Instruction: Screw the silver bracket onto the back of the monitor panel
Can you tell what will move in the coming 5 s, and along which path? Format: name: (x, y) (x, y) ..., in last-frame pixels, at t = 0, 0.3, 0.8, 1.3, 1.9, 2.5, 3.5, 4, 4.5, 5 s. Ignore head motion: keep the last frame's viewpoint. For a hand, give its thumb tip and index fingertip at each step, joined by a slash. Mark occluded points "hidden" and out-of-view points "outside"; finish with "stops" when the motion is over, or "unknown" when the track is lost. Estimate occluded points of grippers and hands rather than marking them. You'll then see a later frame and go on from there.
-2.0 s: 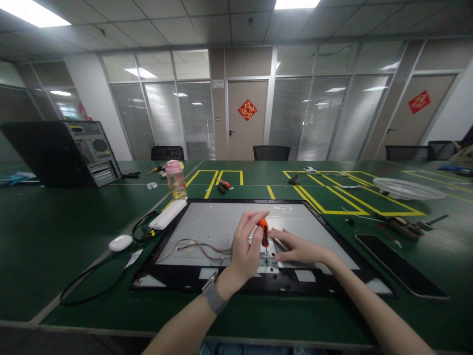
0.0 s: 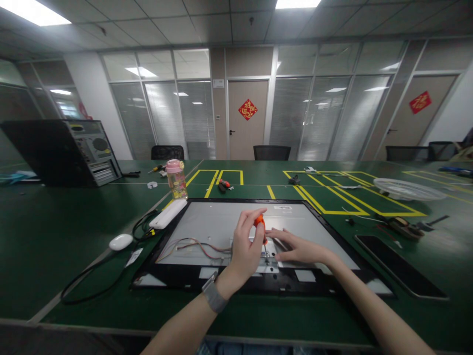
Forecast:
left hand: (260, 224)/(267, 211) (268, 226)/(268, 217) (267, 227)/(270, 220) (266, 227)/(270, 217) (267, 227)/(268, 219) (263, 225)/(268, 219) (255, 221)/(264, 211) (254, 221)/(263, 209) (257, 222)/(264, 212) (271, 228)/(270, 219)

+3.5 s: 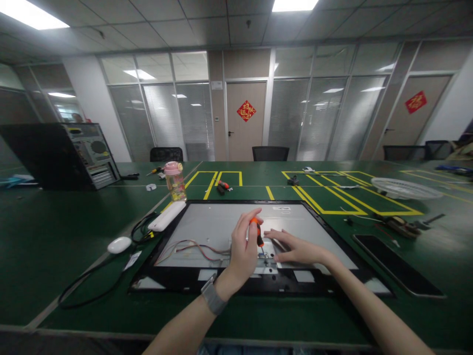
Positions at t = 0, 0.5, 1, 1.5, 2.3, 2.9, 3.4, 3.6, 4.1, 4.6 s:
left hand: (253, 222)/(262, 212) (252, 222)/(261, 210) (255, 223)/(262, 214) (269, 230)/(268, 220) (254, 222)/(261, 210) (257, 223)/(263, 214) (261, 224)/(265, 216) (259, 225)/(264, 211) (257, 224)/(264, 212) (257, 223)/(260, 208)

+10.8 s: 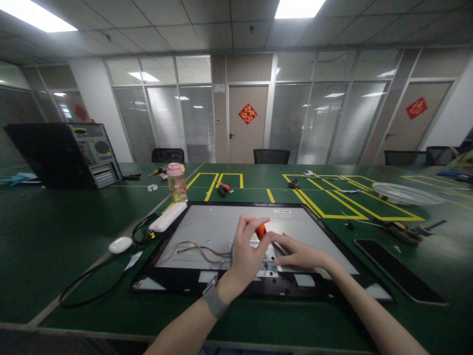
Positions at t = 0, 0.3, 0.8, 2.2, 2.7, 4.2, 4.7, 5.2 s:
orange and black screwdriver: (262, 236) (262, 234) (266, 233) (241, 230) stops
left hand: (268, 233)/(268, 220) (258, 228)/(263, 209) (268, 234)/(271, 217) (244, 224)/(245, 214) (244, 220)/(246, 215) (240, 220)/(244, 206) (244, 223)/(248, 211) (244, 224)/(247, 212)

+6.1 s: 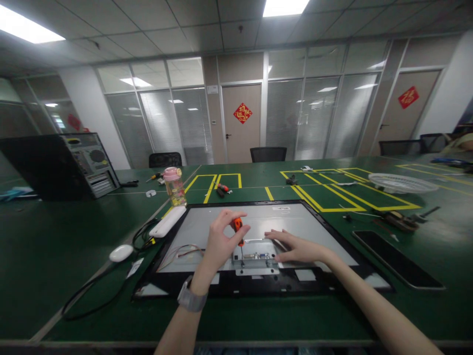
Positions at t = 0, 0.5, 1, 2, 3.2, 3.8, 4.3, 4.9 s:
left hand: (245, 225)/(246, 216) (245, 224)/(248, 216) (241, 224)/(248, 212) (239, 222)/(248, 212) stops

